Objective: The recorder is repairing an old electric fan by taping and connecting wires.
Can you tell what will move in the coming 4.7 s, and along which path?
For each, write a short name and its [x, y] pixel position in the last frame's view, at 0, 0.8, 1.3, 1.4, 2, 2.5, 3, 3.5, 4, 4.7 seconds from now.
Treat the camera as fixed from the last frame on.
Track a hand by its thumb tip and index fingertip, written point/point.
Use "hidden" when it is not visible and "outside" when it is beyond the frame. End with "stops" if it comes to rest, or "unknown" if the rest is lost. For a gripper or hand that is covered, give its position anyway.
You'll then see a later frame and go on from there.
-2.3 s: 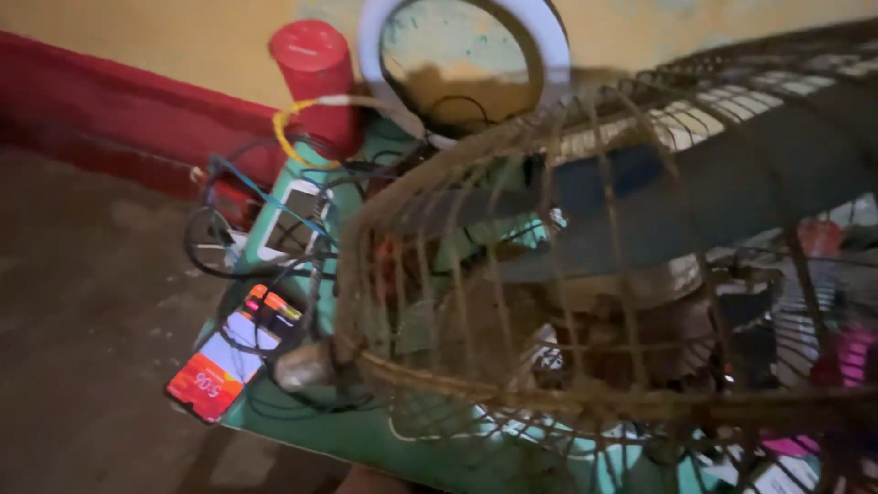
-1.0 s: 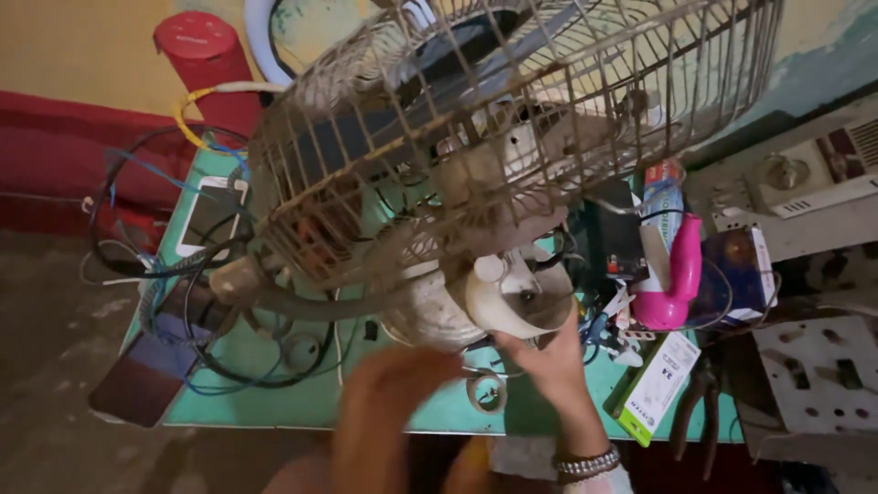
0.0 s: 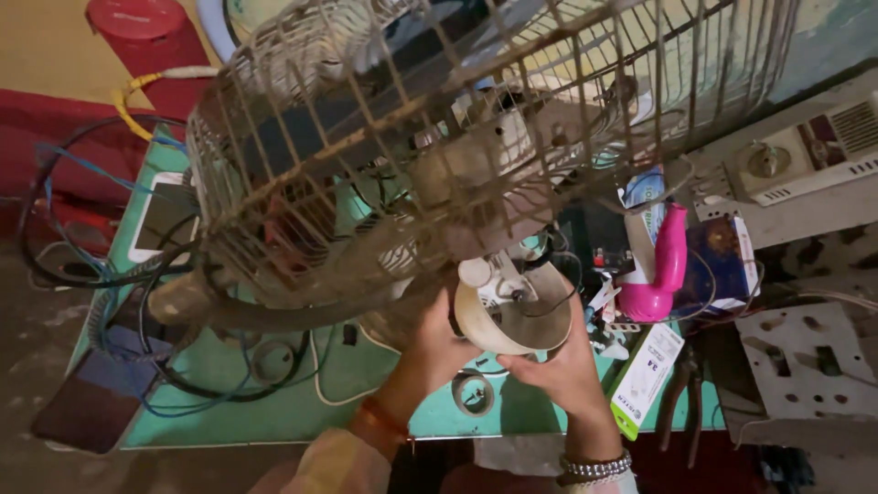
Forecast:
old table fan with wire cage and blue blades: [460, 158] [460, 158] [460, 158] [460, 158] [460, 158] [460, 158] [465, 125] [466, 119] [461, 106] [441, 106]
white plastic motor cover: [513, 310] [528, 323] [531, 322] [526, 319] [522, 307] [526, 286] [532, 286] [521, 256] [515, 215] [514, 219]
left hand: [499, 338]/[472, 266] [550, 370]/[490, 273] [577, 360]/[502, 285] [572, 357]/[502, 285] [572, 330]/[500, 269] [575, 307]/[505, 254] [517, 317]/[470, 261] [573, 295]/[540, 248] [566, 251]/[549, 211] [453, 256]/[449, 242]
right hand: [501, 359]/[540, 272] [538, 298]/[545, 277] [553, 303]/[547, 286] [554, 304]/[547, 287] [558, 288]/[559, 268] [536, 337]/[558, 272] [543, 350]/[604, 266] [571, 286]/[577, 265] [533, 311]/[621, 238] [483, 292]/[601, 208]

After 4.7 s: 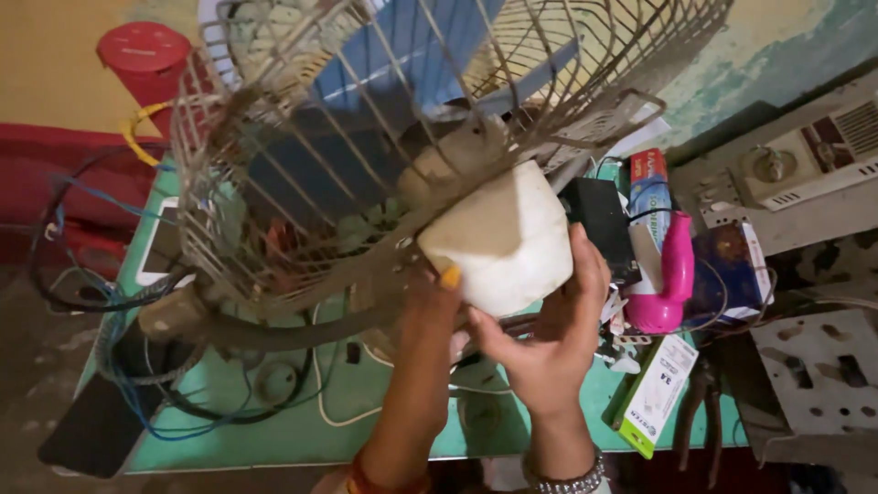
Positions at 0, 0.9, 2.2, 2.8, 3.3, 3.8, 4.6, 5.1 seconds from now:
old table fan with wire cage and blue blades: [418, 144] [406, 157] [379, 211] [402, 205] [391, 195] [419, 196] [424, 193] [413, 193]
white plastic motor cover: [499, 242] [486, 237] [487, 223] [499, 222] [484, 210] [496, 216] [497, 207] [495, 207]
small dark screw: hidden hidden [480, 371] [493, 370] [569, 308] [521, 301] [538, 263] [529, 269]
left hand: [443, 278]/[442, 265] [504, 297]/[484, 247] [510, 280]/[495, 264] [521, 282]/[500, 264] [507, 263]/[492, 252] [516, 258]/[492, 235] [503, 244]/[482, 245] [508, 251]/[481, 230]
right hand: [470, 312]/[576, 229] [484, 331]/[589, 233] [497, 379]/[495, 364] [502, 381]/[500, 368] [591, 316]/[590, 293] [561, 306]/[568, 293] [541, 277]/[558, 264] [538, 280]/[543, 272]

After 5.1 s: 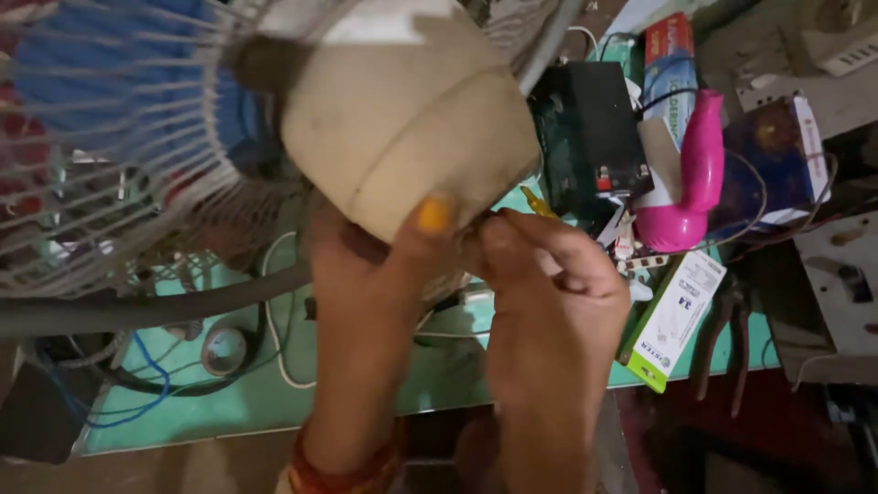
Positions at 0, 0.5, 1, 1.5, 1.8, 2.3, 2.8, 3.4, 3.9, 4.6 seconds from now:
old table fan with wire cage and blue blades: [240, 110] [195, 119] [203, 121] [216, 131] [199, 118] [180, 59] [209, 24] [253, 45] [203, 24] [177, 12]
white plastic motor cover: [409, 121] [394, 119] [390, 117] [398, 130] [390, 127] [397, 162] [383, 208] [441, 212] [430, 211] [399, 113]
left hand: [426, 195]/[404, 161] [429, 211]/[408, 165] [426, 206]/[414, 165] [435, 218]/[413, 160] [412, 200]/[392, 134] [415, 220]/[390, 146] [428, 304]/[362, 150] [497, 309]/[389, 187] [473, 307]/[398, 188] [401, 137]/[406, 120]
right hand: [499, 233]/[507, 219] [483, 226]/[485, 229] [480, 223]/[492, 209] [492, 236]/[500, 221] [480, 240]/[494, 232] [493, 250]/[510, 230] [548, 256]/[552, 220] [536, 258]/[533, 229] [526, 289]/[541, 269] [474, 230]/[501, 210]

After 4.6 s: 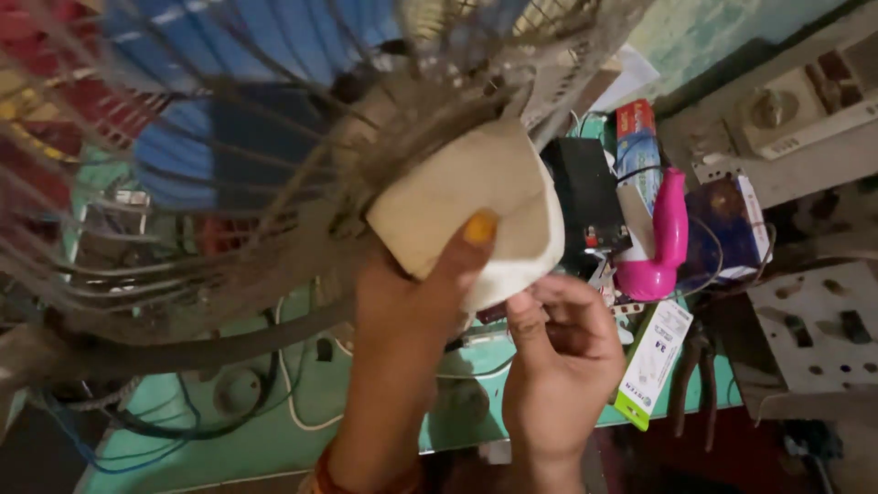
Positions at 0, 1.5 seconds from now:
old table fan with wire cage and blue blades: [316, 144] [420, 178]
left hand: [478, 234]/[468, 215] [441, 190]/[418, 180]
right hand: [520, 298]/[540, 282] [485, 297]/[501, 281]

